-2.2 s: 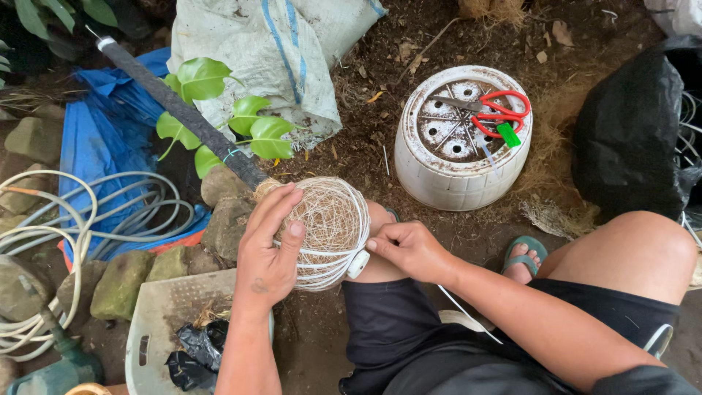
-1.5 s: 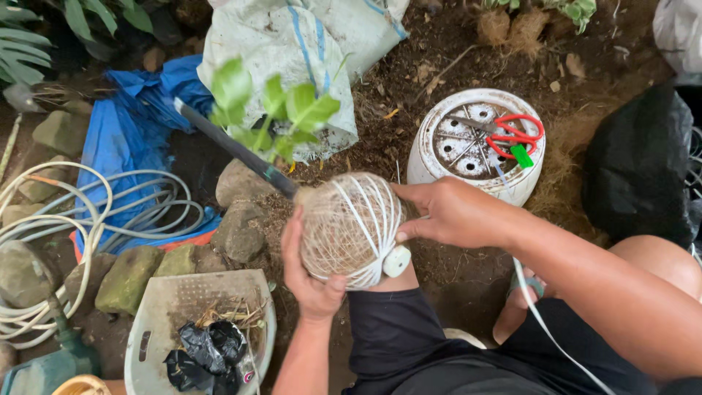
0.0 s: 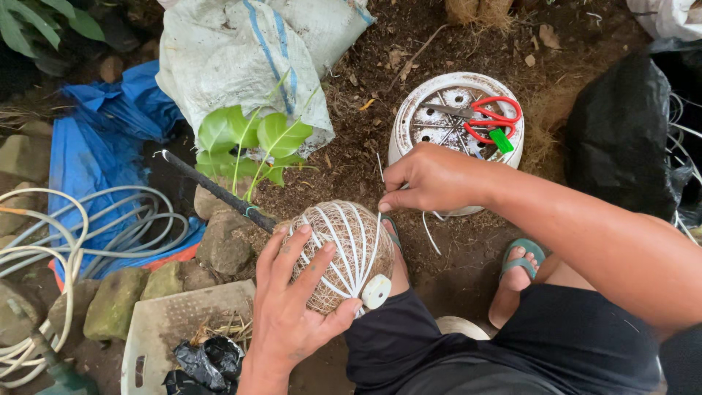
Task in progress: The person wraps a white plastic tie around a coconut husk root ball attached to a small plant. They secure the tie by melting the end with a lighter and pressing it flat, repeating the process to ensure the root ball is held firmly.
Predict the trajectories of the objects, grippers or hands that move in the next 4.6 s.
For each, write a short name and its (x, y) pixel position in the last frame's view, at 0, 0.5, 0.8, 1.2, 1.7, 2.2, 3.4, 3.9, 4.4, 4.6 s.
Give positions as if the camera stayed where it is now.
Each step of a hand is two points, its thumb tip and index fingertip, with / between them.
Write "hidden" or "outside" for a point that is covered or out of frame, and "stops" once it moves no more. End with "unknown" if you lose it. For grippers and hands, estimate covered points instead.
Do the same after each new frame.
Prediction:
plant with coconut husk root ball and black pole: (338, 252) (333, 264) (322, 287) (320, 267) (315, 265) (318, 275) (334, 289) (340, 272) (352, 278) (339, 282)
white plastic tie: (375, 236) (372, 248) (358, 277) (339, 301) (327, 261) (342, 291) (347, 280) (332, 272) (341, 263) (353, 253)
left hand: (354, 301)/(327, 249) (348, 316)/(318, 267) (239, 311)/(266, 266) (257, 255)/(314, 226) (383, 305)/(300, 260) (375, 302)/(305, 268) (313, 356)/(264, 295) (360, 299)/(282, 237) (367, 300)/(337, 245) (352, 287)/(303, 220)
right hand: (385, 210)/(400, 204) (367, 229)/(346, 206) (352, 260)/(329, 236) (345, 286)/(356, 248) (344, 303)/(362, 261) (361, 271)/(377, 258) (359, 264)/(366, 245) (349, 267)/(376, 229) (366, 232)/(355, 216) (370, 234)/(397, 232)

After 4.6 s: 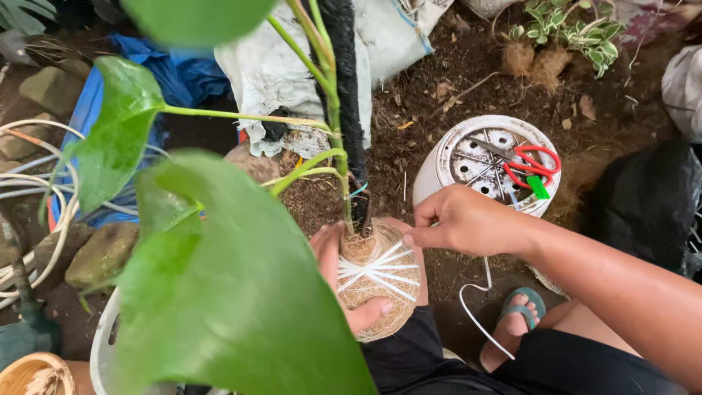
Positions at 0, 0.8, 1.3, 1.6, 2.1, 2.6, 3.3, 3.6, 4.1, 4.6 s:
plant with coconut husk root ball and black pole: (373, 279) (365, 279) (358, 278) (365, 276) (359, 285) (360, 280) (371, 273) (355, 270) stops
white plastic tie: (386, 257) (368, 260) (364, 255) (375, 256) (372, 257) (378, 258) (377, 258) (358, 271) (376, 294) (383, 291)
left hand: (385, 286)/(351, 213) (366, 307)/(337, 231) (340, 289)/(323, 229) (337, 281)/(329, 229) (355, 256)/(338, 227) (350, 261)/(342, 236) (340, 241)/(343, 212) (322, 227)/(297, 205) (313, 230)/(296, 206) (315, 229)/(299, 201)
right hand: (408, 242)/(433, 247) (381, 241)/(394, 246) (377, 237)/(400, 238) (389, 238)/(413, 238) (386, 243)/(407, 249) (402, 238)/(423, 246) (408, 254)/(426, 275) (388, 271)/(411, 292) (420, 309)/(443, 323) (429, 302)/(456, 314)

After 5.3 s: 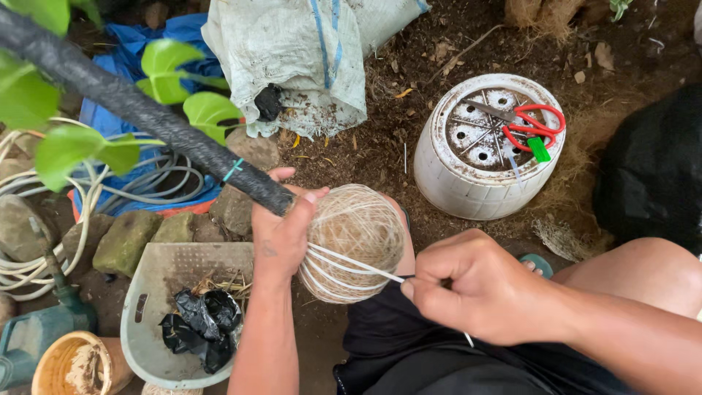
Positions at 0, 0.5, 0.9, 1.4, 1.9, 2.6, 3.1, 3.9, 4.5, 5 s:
plant with coconut husk root ball and black pole: (349, 241) (358, 247) (357, 248) (337, 237) (370, 219) (374, 228) (376, 226) (362, 230) (374, 238) (373, 236)
white plastic tie: (367, 268) (386, 270) (385, 267) (357, 247) (370, 240) (399, 259) (406, 250) (393, 243) (404, 239) (405, 241)
left hand: (309, 197)/(292, 171) (324, 201)/(308, 174) (320, 200)/(303, 171) (289, 193)/(285, 166) (319, 168)/(330, 160) (368, 224)/(367, 194) (356, 225)/(354, 197) (349, 254)/(328, 203) (361, 274)/(350, 225) (369, 278)/(378, 224)
right hand: (417, 292)/(454, 301) (449, 289)/(486, 311) (436, 275)/(470, 286) (386, 245)/(404, 257) (397, 245)/(416, 264) (440, 267)/(460, 276) (448, 249)/(473, 259) (410, 233)/(400, 215) (418, 222)/(406, 200) (422, 224)/(424, 206)

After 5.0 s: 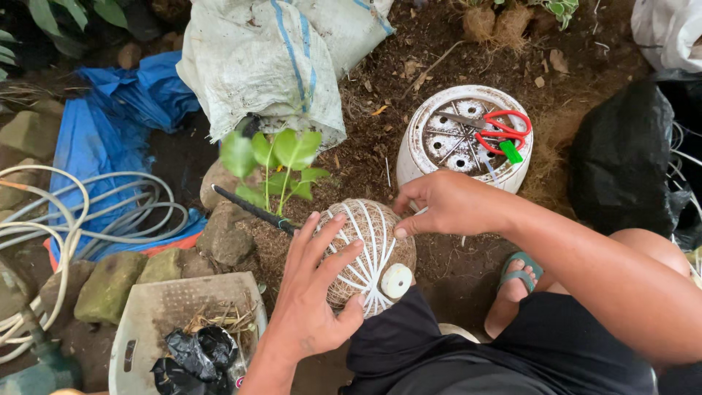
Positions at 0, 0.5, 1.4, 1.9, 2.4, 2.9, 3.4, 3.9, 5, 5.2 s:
white plastic tie: (387, 255) (395, 252) (382, 247) (354, 289) (357, 301) (363, 291) (362, 290) (369, 296) (381, 317) (380, 319)
green lighter: (511, 153) (511, 153) (511, 153) (511, 153) (511, 153) (511, 153) (511, 153) hidden (436, 230) (429, 232)
translucent glue stick: (490, 169) (490, 169) (490, 169) (490, 169) (490, 169) (490, 169) (490, 169) (490, 169) (394, 237) (390, 237)
left hand: (356, 297)/(358, 242) (361, 298)/(360, 244) (351, 294)/(355, 258) (346, 291)/(349, 287) (352, 295)/(355, 297) (347, 305)/(352, 306) (348, 305)/(349, 305) (362, 311)/(355, 301) (363, 302)/(365, 305) (362, 297)/(363, 300)
right hand: (402, 236)/(401, 217) (413, 232)/(431, 226) (392, 226)/(401, 218) (359, 363)/(344, 358) outside/(350, 391) (485, 202)/(460, 229) (450, 223)/(443, 214) (517, 146)/(531, 135) (420, 251)/(404, 236) (413, 251)/(400, 237)

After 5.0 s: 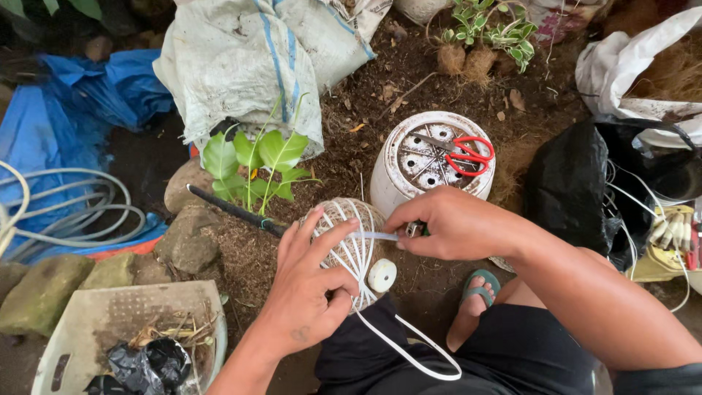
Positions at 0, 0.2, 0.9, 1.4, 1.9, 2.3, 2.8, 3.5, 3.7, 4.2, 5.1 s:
green lighter: (417, 229) (410, 230) (441, 230) (433, 263) (428, 257) (429, 259) stops
translucent glue stick: (375, 236) (371, 236) (390, 235) stops
right hand: (402, 247)/(387, 234) (395, 247)/(383, 234) (449, 219)/(434, 204) (441, 239)/(427, 255) (438, 235)/(422, 253) stops

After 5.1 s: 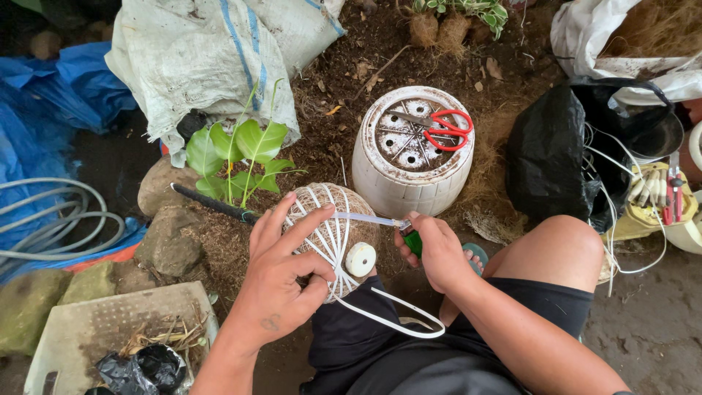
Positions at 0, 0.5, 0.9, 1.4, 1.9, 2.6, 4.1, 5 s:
green lighter: (412, 240) (412, 241) (412, 241) (411, 241) (411, 240) (379, 214) (384, 267) (376, 268)
translucent glue stick: (367, 218) (367, 219) (366, 219) (367, 219) (367, 220) (351, 218) (381, 254) (372, 255)
right hand: (415, 215)/(401, 235) (414, 216)/(400, 235) (414, 215)/(400, 235) (413, 216)/(400, 237) (413, 214)/(400, 234) (380, 237)/(375, 212) (359, 268)/(351, 255) (354, 270)/(349, 258)

